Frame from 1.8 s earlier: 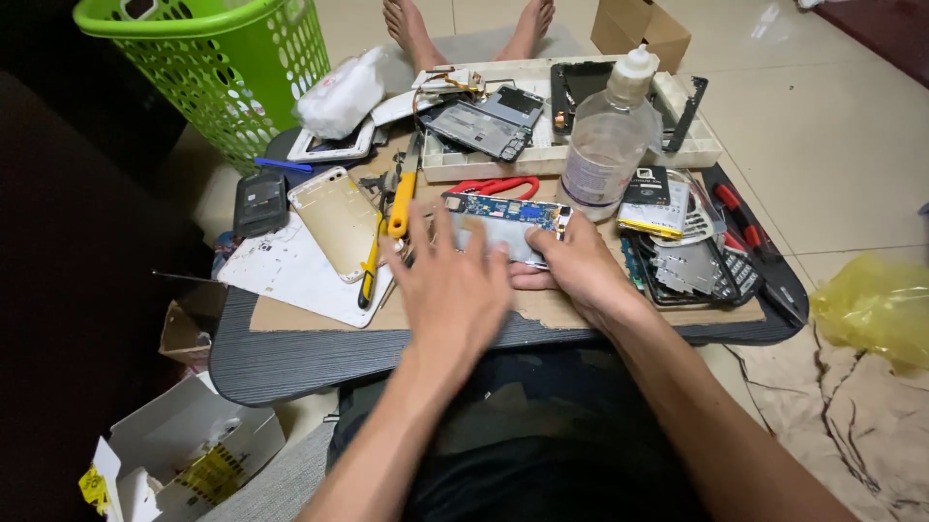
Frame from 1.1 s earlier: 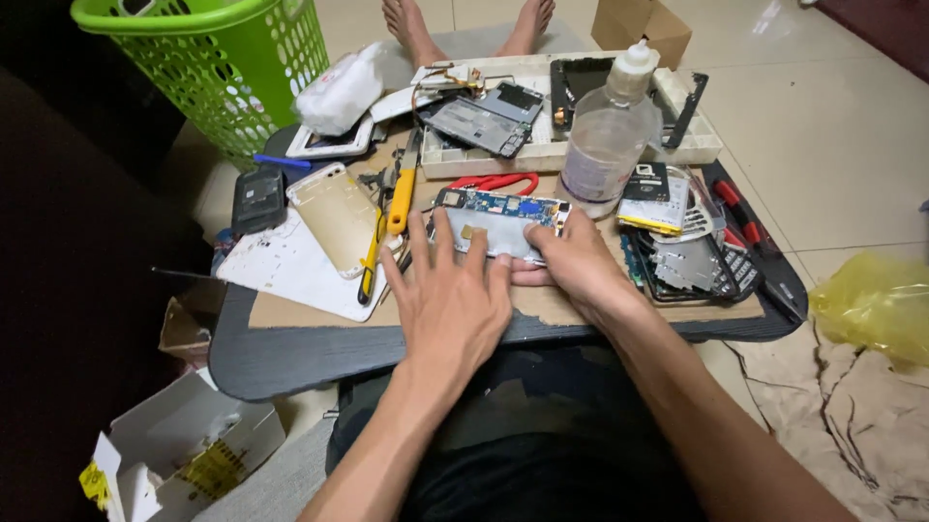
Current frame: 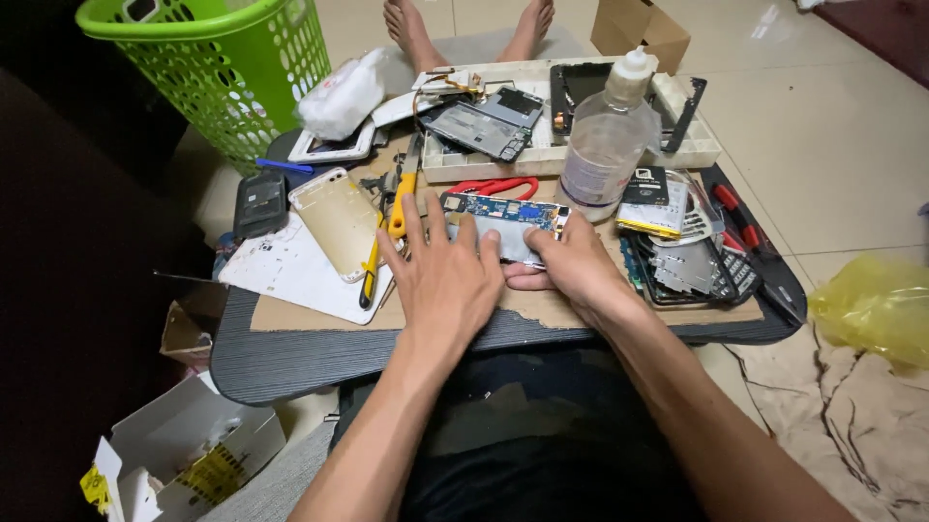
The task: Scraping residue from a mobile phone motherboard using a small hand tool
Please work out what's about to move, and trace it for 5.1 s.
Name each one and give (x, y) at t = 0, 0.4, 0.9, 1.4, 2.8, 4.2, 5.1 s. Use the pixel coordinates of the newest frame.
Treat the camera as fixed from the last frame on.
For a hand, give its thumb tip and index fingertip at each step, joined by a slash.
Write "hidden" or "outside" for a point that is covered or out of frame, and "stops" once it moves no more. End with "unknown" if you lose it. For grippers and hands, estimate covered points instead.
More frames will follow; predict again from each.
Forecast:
left hand: (489, 235)/(467, 222) (495, 244)/(471, 223) (493, 239)/(470, 220) (504, 244)/(479, 219) (510, 284)/(517, 241) (464, 273)/(459, 232) (435, 260)/(432, 247)

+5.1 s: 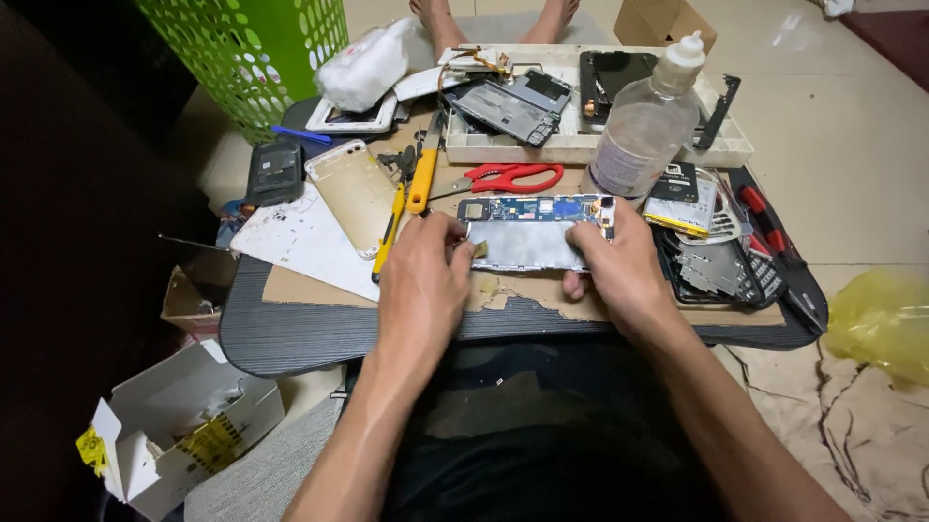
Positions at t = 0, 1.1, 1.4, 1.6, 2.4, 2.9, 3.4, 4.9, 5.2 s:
opened white phone with blue motherboard: (534, 233) (528, 251) (518, 251) (520, 257) (518, 263) (527, 251) (536, 257) stops
yellow-handled knife: (425, 168) (425, 168) (425, 168) (425, 168) (425, 168) (425, 168) (425, 168) (397, 180) (379, 212)
gold phone back cover: (359, 197) (359, 197) (359, 197) (359, 197) (359, 197) (359, 197) (359, 197) (358, 177) (366, 190)
small yellowish film scrap: (479, 249) hidden hidden hidden hidden hidden hidden (446, 242) (446, 242)
left hand: (463, 245)/(459, 231) (488, 269)/(482, 264) (487, 267)/(478, 261) (458, 232)/(455, 236) (449, 240)/(449, 255) (440, 230)/(435, 238) (449, 244)/(444, 232) (390, 195)/(394, 195) (376, 221)/(379, 224)
right hand: (572, 234)/(573, 221) (535, 254)/(566, 203) (511, 241)/(509, 204) (501, 250)/(501, 225) (492, 250)/(497, 231) (504, 240)/(507, 224) (488, 239)/(481, 231) (497, 239)/(492, 234) (496, 239)/(493, 234)

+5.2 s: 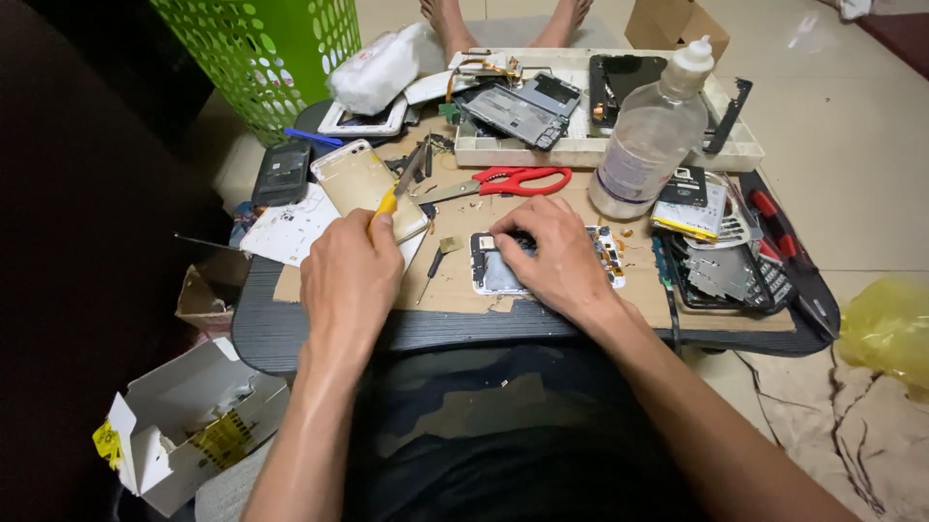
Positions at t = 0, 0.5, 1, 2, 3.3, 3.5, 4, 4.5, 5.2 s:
opened white phone with blue motherboard: (544, 261) (544, 260) (543, 260) (544, 261) (511, 246) (513, 248) (519, 248) (523, 250) (525, 253)
yellow-handled knife: (382, 213) (400, 208) (404, 220) (421, 240) (390, 288) (397, 289) (392, 297) (404, 305) (432, 322)
slim yellow and black hand tool: hidden (389, 197) (378, 215) stops
left hand: (379, 223)/(382, 226) (403, 221)/(381, 204) (397, 234)/(402, 216) (437, 216)/(454, 204) (449, 266)/(429, 253) (455, 269)/(434, 268) (452, 277)/(431, 280) (466, 278)/(442, 288) (479, 287)/(459, 290)
right hand: (498, 239)/(495, 235) (498, 239)/(495, 235) (501, 236)/(496, 227) (499, 245)/(498, 230) (513, 289)/(513, 275) (514, 265)/(516, 261) (484, 305)/(485, 292) (503, 290)/(504, 288) (552, 233)/(589, 232)

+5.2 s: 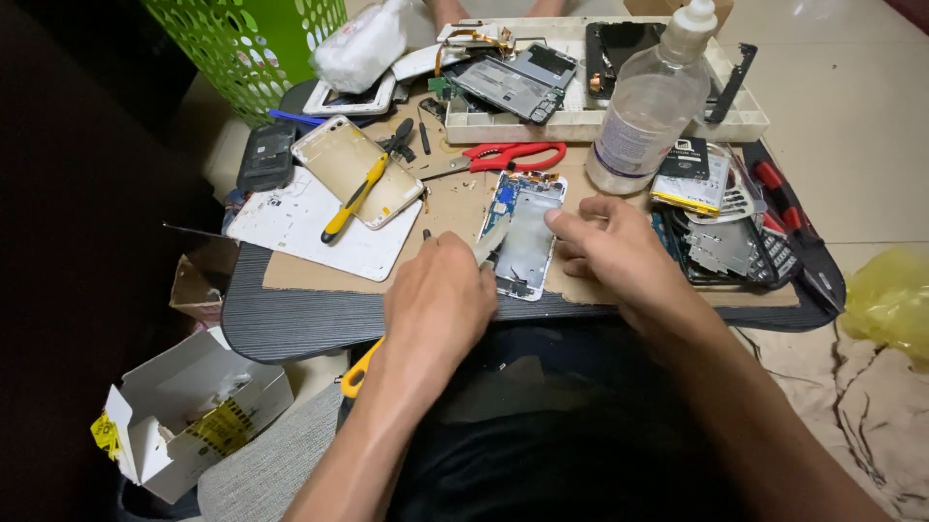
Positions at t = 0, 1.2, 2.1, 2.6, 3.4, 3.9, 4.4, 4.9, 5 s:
opened white phone with blue motherboard: (523, 235) (564, 239) (518, 195) (510, 206) stops
yellow-handled knife: (427, 307) (459, 265) (409, 271) (381, 275) (410, 284) (391, 284) (370, 271) (356, 246) (356, 245)
left hand: (475, 270)/(454, 274) (507, 235)/(491, 243) (477, 232)/(488, 227) (484, 246)/(471, 255) (492, 238)/(508, 232) (475, 240)/(481, 239) (463, 237)/(455, 242) (469, 238)/(460, 249) (469, 238)/(460, 249)
right hand: (550, 213)/(588, 212) (582, 228)/(580, 219) (539, 193)/(559, 177) (514, 280)/(521, 212) (508, 242)/(506, 220) (523, 222)/(519, 211) (537, 216)/(524, 198) (502, 266)/(504, 215) (502, 266)/(504, 216)

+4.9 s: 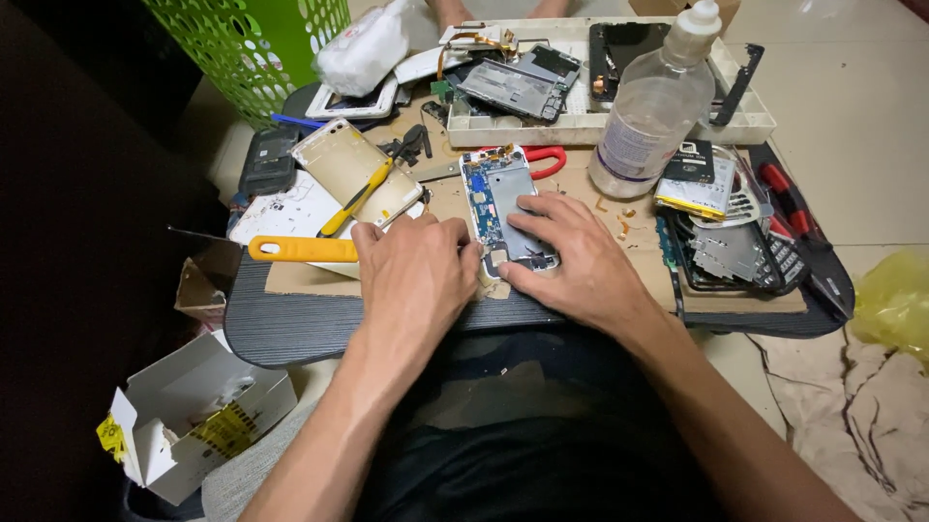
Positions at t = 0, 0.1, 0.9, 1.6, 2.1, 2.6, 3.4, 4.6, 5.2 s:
yellow-handled knife: (357, 251) (358, 250) (357, 238) (357, 249) (369, 230) (359, 251) (360, 252) (371, 244) (366, 255)
left hand: (471, 242)/(462, 254) (471, 243)/(462, 253) (469, 251)/(459, 260) (468, 252)/(459, 262) (475, 255)/(467, 261) (460, 231)/(450, 236) (458, 233)/(451, 238) (464, 249)/(457, 255) (459, 229)/(449, 238)
right hand: (504, 271)/(506, 219) (505, 270)/(506, 219) (501, 272)/(505, 219) (500, 273)/(505, 218) (497, 275)/(503, 218) (496, 248)/(500, 247) (501, 257)/(494, 258) (500, 254)/(499, 243) (487, 248)/(489, 241)

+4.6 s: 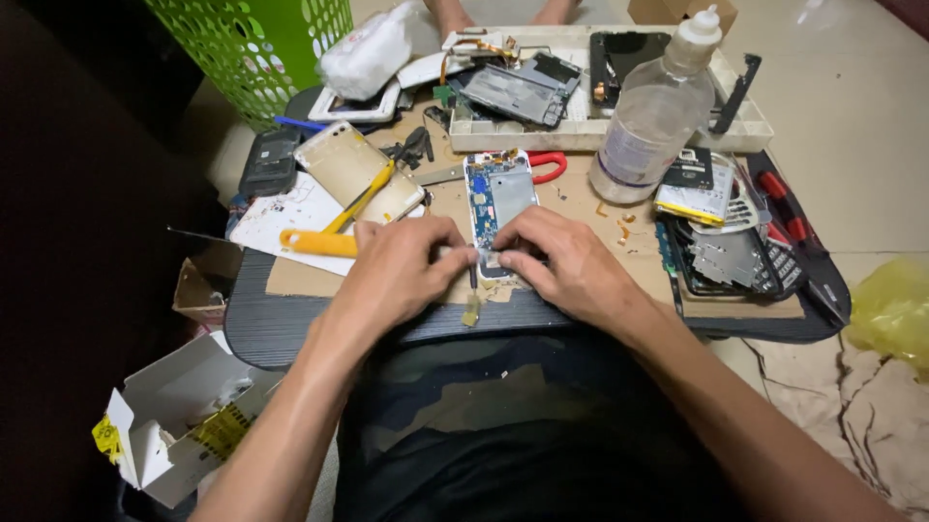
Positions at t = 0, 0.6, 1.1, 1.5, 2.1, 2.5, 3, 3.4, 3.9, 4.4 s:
yellow-handled knife: (374, 248) (369, 259) (368, 257) (368, 258) (366, 259) (366, 262) stops
left hand: (467, 254)/(459, 260) (462, 233)/(451, 242) (465, 235)/(454, 244) (465, 235)/(452, 242) (466, 232)/(451, 241) (466, 233)/(451, 241) (467, 233)/(452, 242) (467, 233)/(452, 242) (467, 233)/(452, 243) (469, 228)/(449, 236)
right hand: (503, 259)/(501, 248) (489, 253)/(491, 246) (508, 251)/(507, 248) (496, 259)/(495, 254) (519, 237)/(511, 232) (551, 225)/(537, 219) (597, 217)/(575, 206) (593, 225)/(588, 208) (585, 222)/(591, 218) (583, 211)/(585, 224)

